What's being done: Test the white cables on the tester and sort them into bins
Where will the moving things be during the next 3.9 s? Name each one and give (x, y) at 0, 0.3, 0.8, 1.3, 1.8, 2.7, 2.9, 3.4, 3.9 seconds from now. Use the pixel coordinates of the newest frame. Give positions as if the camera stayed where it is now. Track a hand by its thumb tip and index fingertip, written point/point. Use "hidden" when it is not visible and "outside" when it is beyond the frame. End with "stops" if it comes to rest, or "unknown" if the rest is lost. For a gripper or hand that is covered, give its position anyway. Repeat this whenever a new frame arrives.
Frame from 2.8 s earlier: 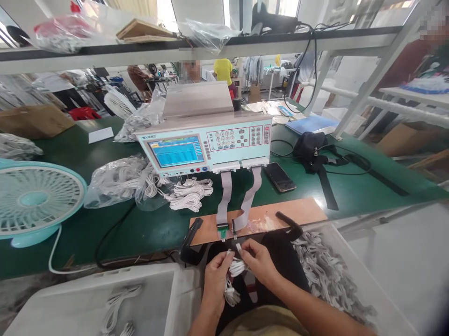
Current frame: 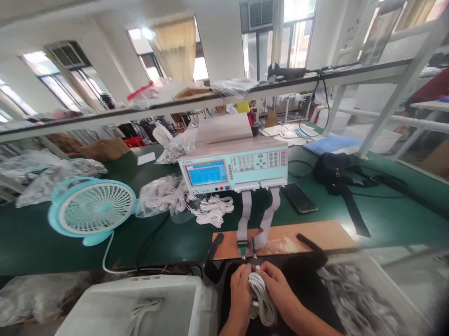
coiled white cable: hidden (257, 313) (259, 301) (263, 313) outside (256, 278) (261, 283) stops
left hand: (252, 262)/(255, 272) (240, 269)/(245, 280) (255, 273)/(258, 280) (259, 288)/(259, 286) (262, 315)/(270, 306) (250, 266)/(251, 266) (249, 265)/(255, 270) (246, 261)/(248, 271) (246, 260)/(247, 271)
right hand: (256, 269)/(262, 278) (333, 307)/(339, 307) (268, 301)/(263, 299) (264, 295)/(263, 305) (273, 322)/(270, 332) (254, 260)/(254, 270) stops

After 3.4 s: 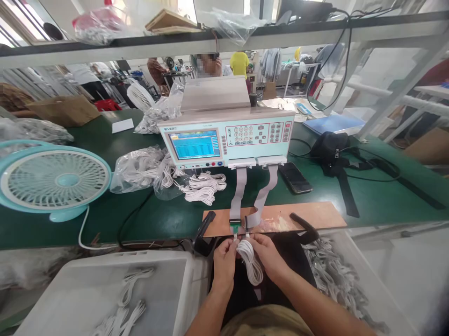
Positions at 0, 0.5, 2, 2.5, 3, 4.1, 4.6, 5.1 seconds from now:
coiled white cable: (250, 261) (250, 261) hidden (245, 262) (252, 286) hidden hidden hidden
coiled white cable: hidden hidden hidden hidden (226, 282) (260, 285) (253, 260) (251, 261)
coiled white cable: hidden hidden hidden hidden (236, 305) (246, 316) (234, 267) (225, 285)
left hand: (238, 239)/(240, 248) (238, 238)/(239, 249) outside unknown

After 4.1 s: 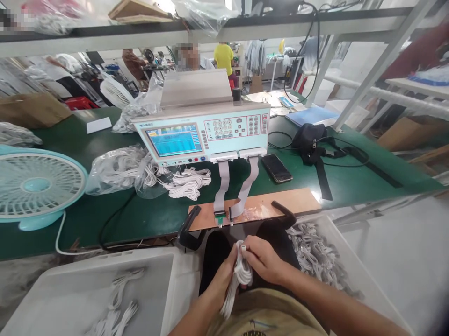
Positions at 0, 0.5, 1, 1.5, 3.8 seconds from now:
coiled white cable: (242, 268) (235, 247) (234, 247) (235, 249) hidden
coiled white cable: (229, 297) (217, 254) (209, 271) (212, 271) (232, 274)
left hand: (238, 246)/(247, 266) (225, 247)/(230, 234) (224, 238)/(224, 244) (223, 231)/(225, 244) (229, 243)/(228, 241)
right hand: (244, 253)/(244, 260) (233, 229)/(234, 239) (230, 230)/(231, 237) (229, 226)/(229, 234) (301, 254)/(303, 257)

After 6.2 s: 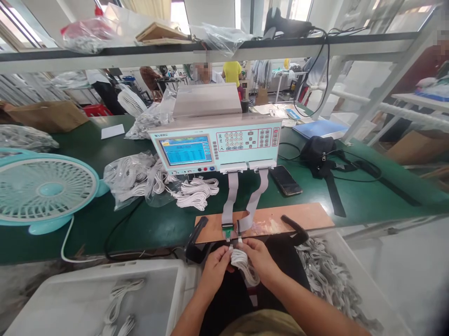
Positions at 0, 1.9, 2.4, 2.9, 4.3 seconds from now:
coiled white cable: (245, 266) hidden hidden (235, 266) hidden
coiled white cable: (121, 296) hidden hidden (210, 276) (255, 309)
coiled white cable: hidden hidden hidden (201, 304) (238, 289)
left hand: (234, 249)/(237, 257) (118, 278)/(118, 291) unknown

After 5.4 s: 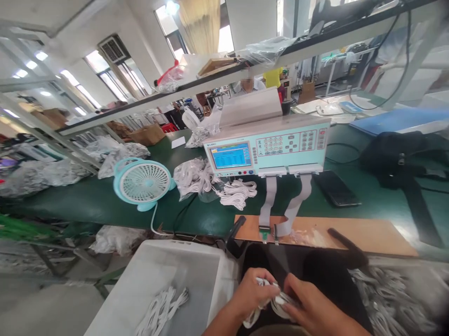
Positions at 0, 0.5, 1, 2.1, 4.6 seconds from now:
coiled white cable: (282, 304) (279, 275) (272, 267) (277, 266) (268, 263)
coiled white cable: (254, 310) (264, 293) (255, 282) (253, 277) hidden
left hand: (277, 290)/(276, 289) (276, 260)/(272, 263) (268, 253)/(267, 254) (266, 247)/(264, 256) (260, 246)/(257, 258)
right hand: (285, 301)/(286, 300) (287, 264)/(284, 269) (278, 248)/(277, 256) (273, 245)/(276, 255) (270, 248)/(272, 254)

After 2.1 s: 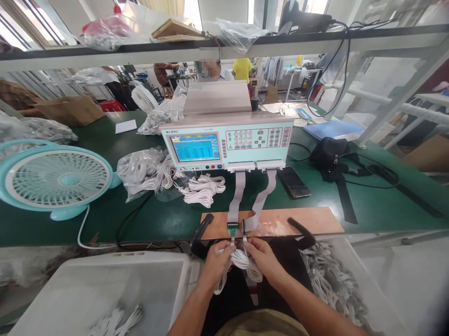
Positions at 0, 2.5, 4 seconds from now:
coiled white cable: (222, 279) hidden (255, 271)
left hand: (236, 245)/(234, 255) (230, 246)/(227, 258) (255, 262)/(258, 260)
right hand: (244, 242)/(246, 251) (240, 246)/(242, 251) (257, 281)/(258, 282)

